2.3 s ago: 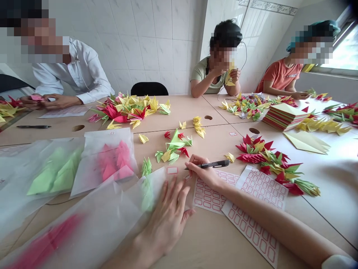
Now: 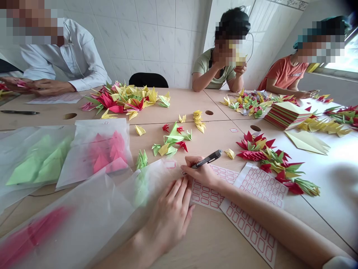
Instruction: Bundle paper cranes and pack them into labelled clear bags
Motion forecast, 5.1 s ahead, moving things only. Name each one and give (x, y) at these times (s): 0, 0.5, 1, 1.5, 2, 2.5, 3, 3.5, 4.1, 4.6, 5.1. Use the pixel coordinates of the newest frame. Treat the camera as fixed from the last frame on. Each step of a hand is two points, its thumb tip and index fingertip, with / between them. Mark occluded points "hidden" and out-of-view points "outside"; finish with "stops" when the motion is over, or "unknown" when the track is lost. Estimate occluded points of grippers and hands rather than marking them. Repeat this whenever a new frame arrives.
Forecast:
right hand: (184, 168)/(194, 170) (185, 168)/(195, 170) (187, 167)/(196, 169) (186, 163)/(197, 167) (186, 158)/(193, 161) (187, 164)/(198, 167) stops

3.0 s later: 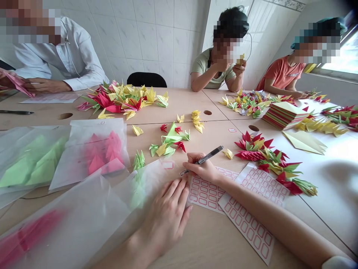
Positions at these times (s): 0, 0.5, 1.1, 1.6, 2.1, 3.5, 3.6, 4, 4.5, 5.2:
right hand: (184, 164)/(196, 167) (184, 164)/(196, 167) (184, 164)/(195, 167) (184, 165)/(195, 168) (184, 165)/(195, 168) (185, 156)/(186, 166) (185, 155)/(186, 166) (186, 155)/(186, 167) (185, 155)/(186, 167) (183, 161)/(190, 171)

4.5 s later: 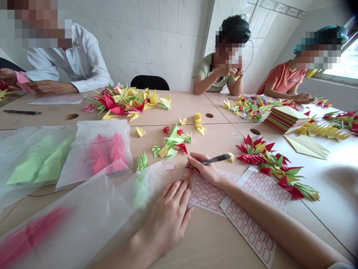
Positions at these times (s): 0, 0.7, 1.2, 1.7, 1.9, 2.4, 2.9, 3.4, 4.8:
clear plastic bag: (152, 196) (152, 196) (152, 197) (152, 196) (152, 196) (152, 196) (152, 196) (152, 196) (145, 212)
left hand: (192, 208)/(193, 189) (193, 209)/(194, 189) (193, 208)/(194, 189) (193, 208)/(194, 189) (192, 208)/(194, 190) (192, 208)/(194, 190) (193, 208)/(194, 190) (192, 208)/(193, 191) (192, 224)/(194, 220)
right hand: (188, 157)/(188, 168) (185, 163)/(193, 173) (186, 165)/(196, 173) (186, 165)/(197, 172) (186, 165)/(197, 172) (187, 164)/(197, 172) (187, 164)/(199, 170) (187, 164)/(199, 170) (192, 151)/(191, 153)

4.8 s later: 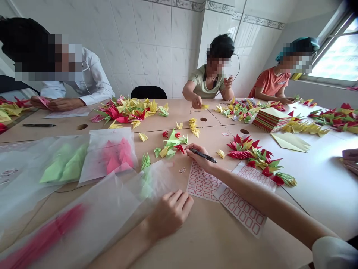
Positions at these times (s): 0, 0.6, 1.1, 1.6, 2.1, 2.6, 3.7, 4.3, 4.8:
black pen: (202, 155) (210, 182) (206, 180) stops
clear plastic bag: (150, 200) (144, 207) (141, 218) (140, 220) (139, 215) (144, 197) (155, 237) stops
bundle of green paper cranes: (146, 175) (146, 175) (146, 175) (146, 175) (146, 175) (146, 175) (146, 175) (152, 173) (162, 154)
left hand: (188, 206)/(190, 203) (137, 189)/(136, 172) (133, 188)/(137, 177) (120, 166)/(129, 160) (148, 168)/(142, 177) (136, 182)/(135, 186) (133, 217)/(133, 205) (153, 181)/(146, 168) (164, 160)/(162, 153)
right hand: (187, 149)/(186, 151) (206, 167)/(195, 161) (171, 225)/(162, 207) (170, 219)/(158, 212) (180, 202)/(169, 197) (187, 210)/(175, 187) (159, 176)/(164, 171) (142, 167)/(149, 159) (162, 148)/(165, 138)

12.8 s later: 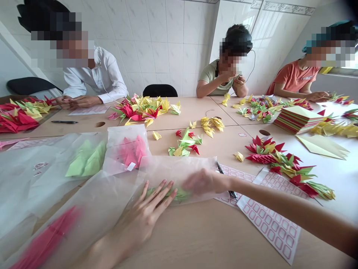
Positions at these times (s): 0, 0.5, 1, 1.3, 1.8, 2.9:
bundle of green paper cranes: (168, 194) (164, 196) (163, 195) (162, 194) (159, 196) (160, 193)
left hand: (147, 209)/(177, 194) (167, 224)/(179, 196) (150, 227)/(155, 197) (166, 228)/(164, 195) (180, 224)/(177, 190) (176, 220)/(176, 196)

